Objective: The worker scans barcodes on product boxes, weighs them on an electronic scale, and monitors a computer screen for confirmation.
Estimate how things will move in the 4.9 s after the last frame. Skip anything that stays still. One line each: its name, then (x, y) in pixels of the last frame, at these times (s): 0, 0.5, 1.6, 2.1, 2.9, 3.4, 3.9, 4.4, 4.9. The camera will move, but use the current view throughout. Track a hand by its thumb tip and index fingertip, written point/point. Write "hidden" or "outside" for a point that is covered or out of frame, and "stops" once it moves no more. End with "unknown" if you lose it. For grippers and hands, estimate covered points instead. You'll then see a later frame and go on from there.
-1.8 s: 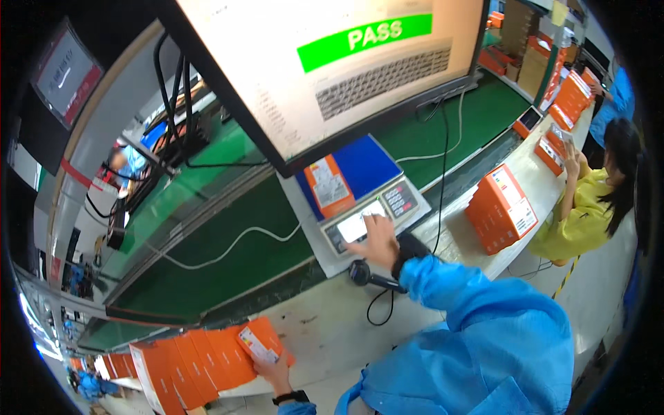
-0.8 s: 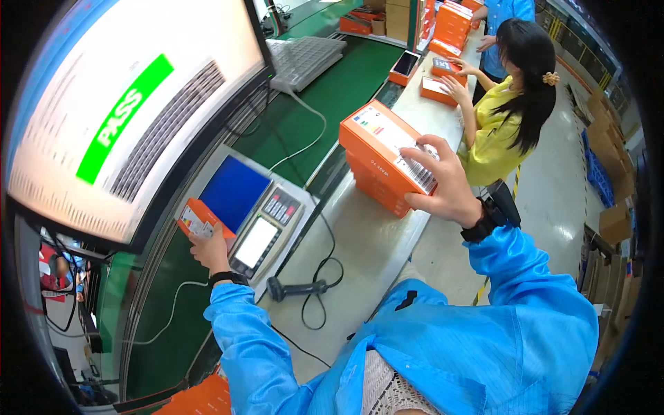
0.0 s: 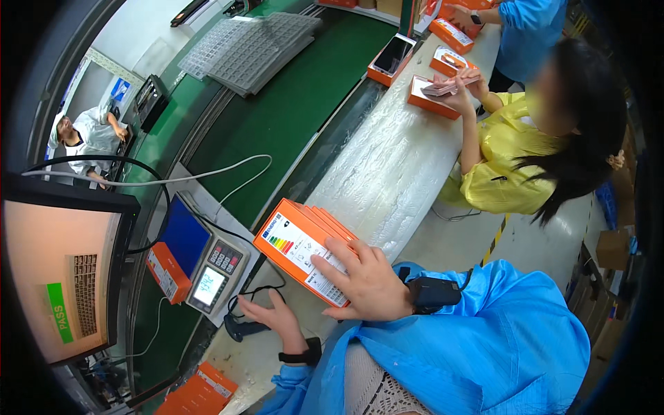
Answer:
black handheld barcode scanner: (245, 328) (245, 328) (245, 328) (245, 328) (201, 319) (186, 309) (191, 305) (188, 309) (248, 328)
orange phone box: (304, 254) (318, 231) (401, 115) stops
stack of orange phone boxes: (320, 234) (326, 221) (393, 140) stops
left hand: (274, 288)/(249, 292) (322, 233)/(342, 227) (350, 187)/(358, 191) (285, 333)/(293, 326) outside outside outside outside outside
right hand: (332, 311)/(318, 260) (350, 287)/(334, 235) (417, 155)/(415, 105) (271, 336)/(253, 318) (207, 332)/(209, 320) (190, 321)/(195, 310) (196, 319)/(201, 307) (195, 324)/(201, 310) (256, 337)/(252, 321)

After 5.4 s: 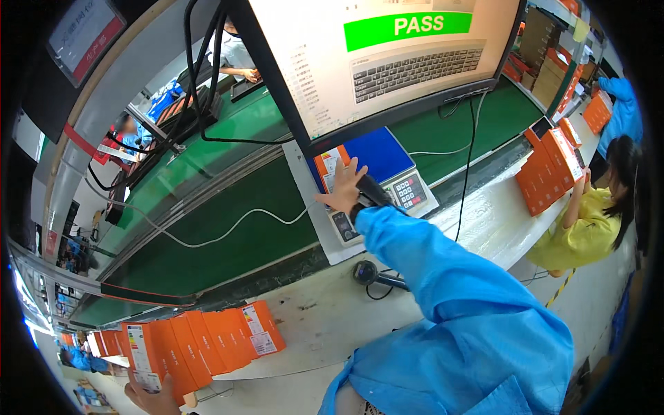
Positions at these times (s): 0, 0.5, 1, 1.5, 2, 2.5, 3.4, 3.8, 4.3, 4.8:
black handheld barcode scanner: (376, 276) (376, 276) (376, 276) (376, 276) (372, 270) (370, 204) (370, 283) (381, 282) stops
orange phone box: (332, 168) (409, 231) (499, 222) (493, 229) stops
orange phone box: (144, 357) (256, 252) (333, 171) (341, 170) (341, 173) (341, 173) (341, 173) (341, 173) (357, 207) (504, 218)
orange phone box: (261, 329) (261, 329) (261, 329) (261, 329) (261, 329) (261, 329) (260, 324) (270, 328) (284, 334) (312, 215)
left hand: (168, 377)/(129, 366) (266, 285)/(227, 258) (349, 172)/(313, 170) (349, 182)/(313, 180) (254, 322)/(228, 315) (292, 341)/(265, 340) (279, 329)/(261, 331) (297, 342)/(273, 340) (290, 331)/(261, 328) (319, 213)/(278, 196)
right hand: (323, 197)/(345, 158) (424, 268)/(429, 221) (497, 253)/(508, 225) (455, 258)/(461, 235) (380, 286)/(378, 271) (372, 224)/(376, 210) (373, 294)/(374, 274) (360, 239)/(373, 213) (371, 240)/(375, 201) (505, 251)/(516, 219)

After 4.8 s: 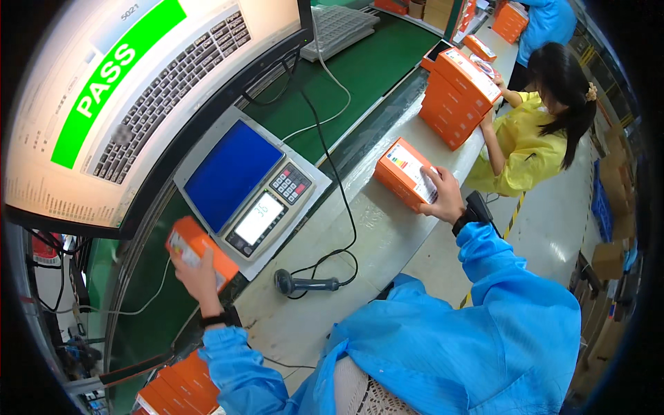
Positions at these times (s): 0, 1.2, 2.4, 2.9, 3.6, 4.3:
black handheld barcode scanner: (300, 283) (294, 280) (267, 220) (233, 204) (290, 264) (290, 263)
orange phone box: (200, 253) (210, 192) stops
left hand: (207, 247)/(168, 246) (252, 336)/(238, 337) (239, 244)/(238, 241) (275, 355)/(275, 354) (205, 374)/(194, 379) (293, 328)/(280, 329)
right hand: (423, 207)/(425, 168) (308, 293)/(301, 277) (278, 241)/(280, 227) (240, 222)/(247, 213) (300, 277)/(296, 257) (302, 279)/(301, 250)

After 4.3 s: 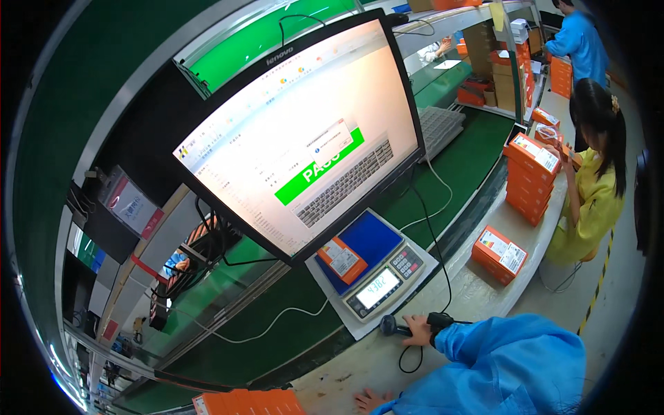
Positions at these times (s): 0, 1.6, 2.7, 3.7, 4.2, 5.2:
stack of orange phone boxes: (247, 404) (247, 404) (247, 404) (247, 404) (247, 404) outside
left hand: (379, 390)/(366, 390) (412, 395)/(387, 398) (383, 382)/(366, 394) (383, 384)/(366, 396) (387, 381)/(371, 392) outside
right hand: (402, 343)/(406, 320) (483, 338)/(476, 308) (469, 318)/(471, 297) (470, 319)/(472, 298) (474, 307)/(474, 288) (302, 403)/(307, 404)

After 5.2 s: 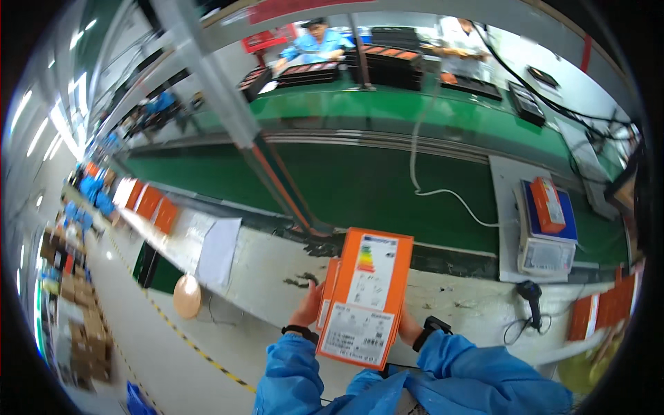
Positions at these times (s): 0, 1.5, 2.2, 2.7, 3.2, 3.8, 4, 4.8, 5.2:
black handheld barcode scanner: (531, 301) (531, 301) (531, 301) (531, 301) (531, 301) (531, 301) (531, 301) (531, 301) (518, 296)
orange phone box: (548, 204) (548, 204) (560, 228) (361, 344) (298, 261) (340, 270) (340, 270) hidden hidden
orange phone box: (365, 298) (467, 309) (467, 309) (467, 309) (467, 309) (474, 307) (504, 316) (566, 281) (561, 244)
stack of orange phone boxes: (358, 301) (445, 300) stops
left hand: (306, 287)/(320, 288) (340, 324)/(347, 323) (333, 344)/(327, 330) (391, 373)/(356, 310) (296, 261)/(296, 260) (376, 301)/(373, 275) (461, 337)/(466, 307) (543, 297)/(540, 281) (542, 250)/(530, 232)
right hand: (398, 301)/(387, 302) (529, 222)/(552, 205) (577, 256)/(568, 232) (438, 389)/(478, 359) (546, 298)/(570, 261) (451, 361)/(488, 301) (481, 360)/(497, 292) (576, 284)/(578, 272) (511, 311)/(520, 295)

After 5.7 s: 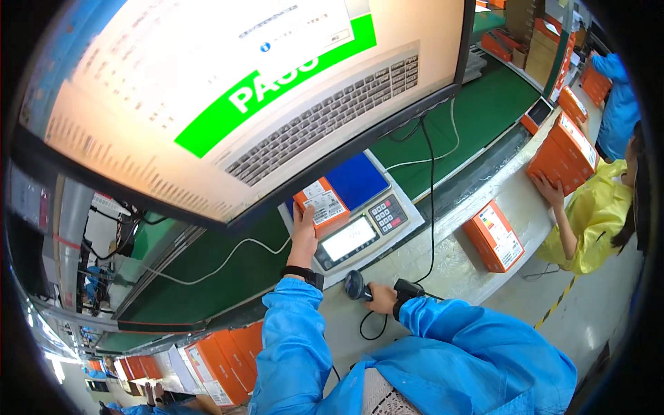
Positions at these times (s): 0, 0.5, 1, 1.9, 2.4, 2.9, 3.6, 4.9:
left hand: (309, 206)/(303, 196) (309, 234)/(301, 230) (349, 348)/(345, 348) (350, 346)/(347, 347) (351, 345)/(348, 347) (359, 333)/(355, 335) (366, 354)/(365, 357) (364, 349)/(363, 351)
right hand: (365, 303)/(368, 290) (365, 301)/(366, 288) (362, 297)/(365, 284) (372, 296)/(377, 269) (509, 190)/(500, 171) unknown

